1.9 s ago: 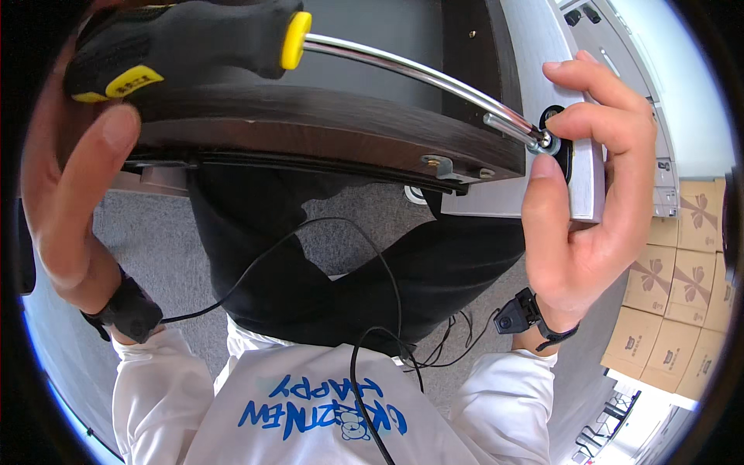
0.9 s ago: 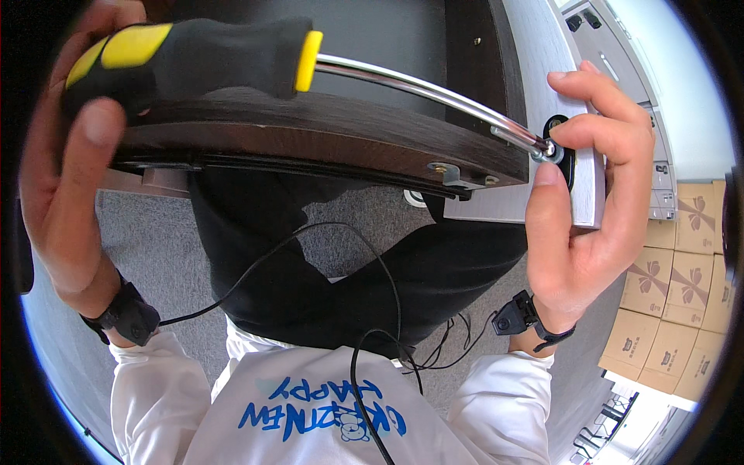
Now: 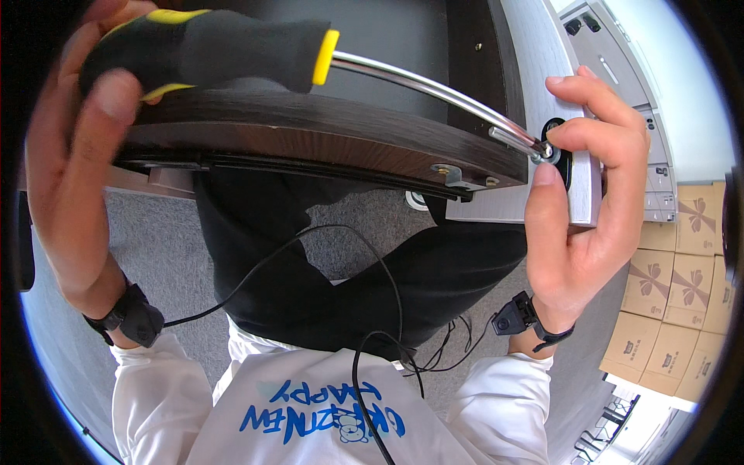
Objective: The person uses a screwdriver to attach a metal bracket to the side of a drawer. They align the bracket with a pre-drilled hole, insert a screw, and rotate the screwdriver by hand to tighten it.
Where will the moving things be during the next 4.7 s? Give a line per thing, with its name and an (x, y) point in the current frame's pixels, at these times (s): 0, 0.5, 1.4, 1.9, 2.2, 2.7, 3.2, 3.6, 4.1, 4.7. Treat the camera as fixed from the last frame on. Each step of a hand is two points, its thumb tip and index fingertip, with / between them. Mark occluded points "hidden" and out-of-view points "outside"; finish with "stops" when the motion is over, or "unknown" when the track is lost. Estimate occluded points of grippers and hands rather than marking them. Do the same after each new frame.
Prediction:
black and yellow screwdriver: (300, 56) (295, 57) (308, 59) (321, 76) (315, 77) (248, 129) (194, 222) (67, 307) hidden hidden
metal lock bracket with pin: (534, 150) (533, 149) (532, 149) (545, 153) (546, 156) (541, 147) (547, 161) (609, 168) hidden hidden
short silver screw: (545, 150) (547, 150) (546, 150) (539, 151) (538, 153) (535, 139) (566, 177) (691, 215) hidden hidden
left hand: (109, 96)/(120, 28) (116, 91)/(138, 19) (135, 86)/(166, 18) (137, 93)/(165, 41) (125, 101)/(157, 46) (115, 192)/(111, 122) (104, 311)/(72, 231) unknown
right hand: (562, 172)/(562, 137) (563, 172)/(564, 140) (563, 167)/(563, 139) (566, 163)/(568, 148) (567, 168)/(571, 149) (560, 168)/(573, 157) (567, 173)/(582, 163) (625, 196)/(655, 166) unknown

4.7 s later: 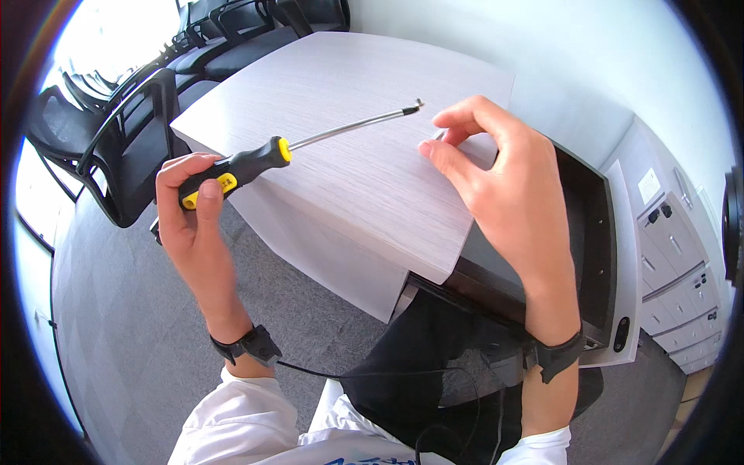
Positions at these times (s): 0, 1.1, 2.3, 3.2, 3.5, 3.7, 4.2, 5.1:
black and yellow screwdriver: (270, 155) (258, 263) (510, 365) (506, 341) (515, 336) (518, 331) (530, 307) (511, 294)
short silver screw: (418, 103) (475, 254) hidden hidden hidden hidden hidden hidden
left hand: (206, 179)/(209, 164) (203, 287)/(207, 239) (464, 353)/(483, 328) (453, 319)/(482, 304) (461, 324)/(502, 299) (473, 320)/(509, 282) (514, 316)/(515, 232) (495, 287)/(494, 219)
right hand: (441, 149)/(451, 138) (566, 256)/(547, 244) (625, 397)/(626, 385) (595, 372)/(628, 314) (594, 373)/(628, 315) (592, 373)/(626, 315) (592, 368)/(627, 313) (593, 364)/(627, 315)

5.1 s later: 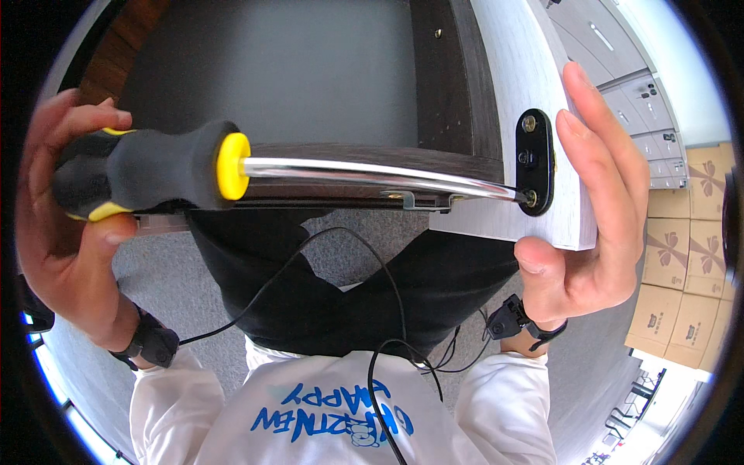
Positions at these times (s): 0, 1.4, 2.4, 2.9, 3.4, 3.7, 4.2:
black and yellow screwdriver: (212, 166) (222, 145) (245, 136) (255, 124) (259, 148) (263, 159) (266, 166)
left hand: (82, 222)/(87, 96) (113, 200)/(95, 97) (115, 198)/(94, 77) (104, 198)/(111, 77) (92, 206)/(96, 83) (83, 223)/(80, 102) (75, 229)/(82, 94)
right hand: (503, 260)/(567, 115) (525, 233)/(570, 105) (533, 226)/(572, 103) (535, 224)/(570, 104) unknown

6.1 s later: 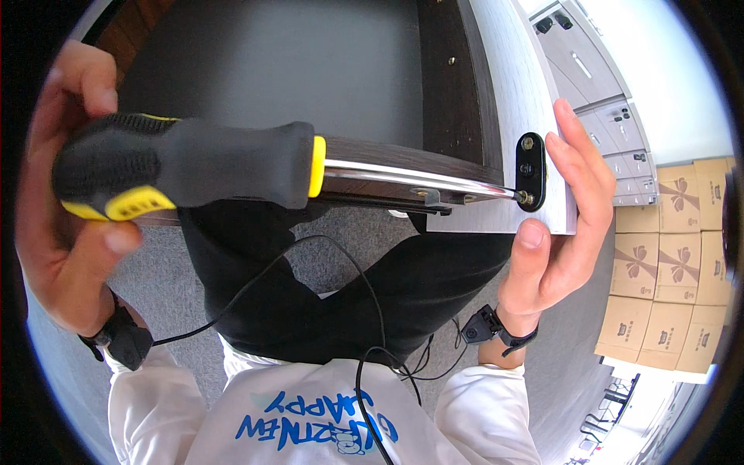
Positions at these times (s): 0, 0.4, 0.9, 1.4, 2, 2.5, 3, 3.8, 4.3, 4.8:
black and yellow screwdriver: (291, 166) (281, 165) (282, 165) (284, 155) (278, 160) (272, 142) (262, 159) (269, 168) (238, 256) (218, 318)
brass screw: (525, 198) (527, 199) (522, 197) (525, 200) (523, 201) (520, 198) (519, 197) (522, 206) (497, 195) outside

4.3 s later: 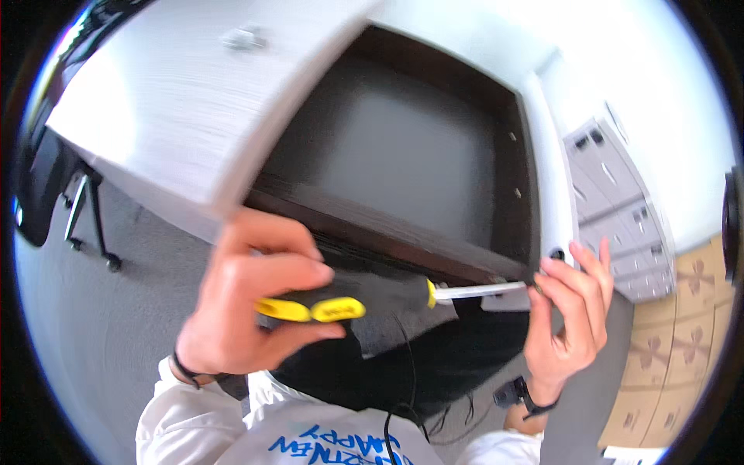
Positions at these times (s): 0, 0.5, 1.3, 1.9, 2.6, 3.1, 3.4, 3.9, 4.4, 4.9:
black and yellow screwdriver: (413, 294) (361, 334) (387, 348) (427, 322) (403, 330) (395, 332) (406, 345) (433, 290) (475, 222) (442, 216)
brass screw: (534, 285) (492, 150) (314, 43) (314, 43) (314, 43) hidden hidden hidden hidden hidden
left hand: (334, 324)/(319, 266) (313, 351)/(297, 302) (332, 353)/(325, 308) (365, 339)/(353, 294) (351, 349)/(341, 303) (347, 354)/(338, 308) (354, 362)/(345, 318) (359, 306)/(349, 301) (371, 240)/(380, 194) (385, 239)/(354, 170)
right hand: (537, 287)/(545, 280) (524, 156)/(494, 113) (407, 23)/(382, 15) (568, 217)/(546, 186) (312, 27)/(325, 34) (297, 42)/(304, 42) (290, 27)/(293, 11) (589, 107)/(565, 87) (581, 311)/(578, 235) (536, 331)/(578, 240)

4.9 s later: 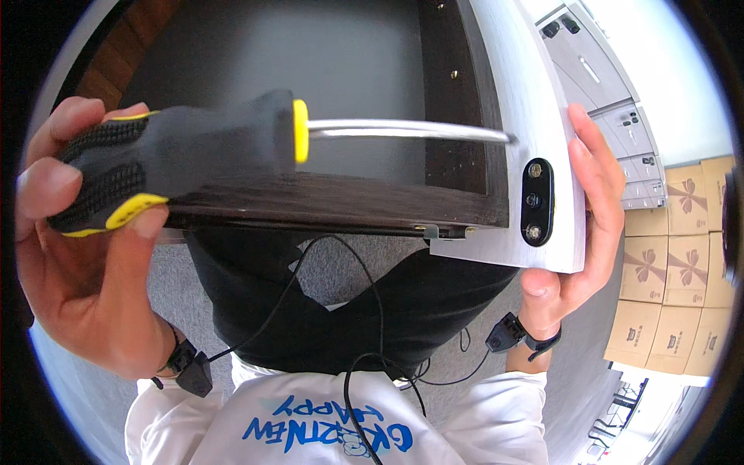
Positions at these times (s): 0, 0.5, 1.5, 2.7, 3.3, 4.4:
black and yellow screwdriver: (274, 134) (216, 183) (270, 136) (292, 77) (292, 78) (276, 80)
left hand: (178, 212)/(56, 157) (140, 247)/(59, 234) (139, 234)/(86, 124) (116, 109)/(125, 45) (134, 136)/(121, 54) (151, 139)/(161, 58)
right hand: (517, 307)/(577, 141) (483, 281)/(581, 145) (484, 270)/(575, 136) (493, 253)/(574, 138) stops

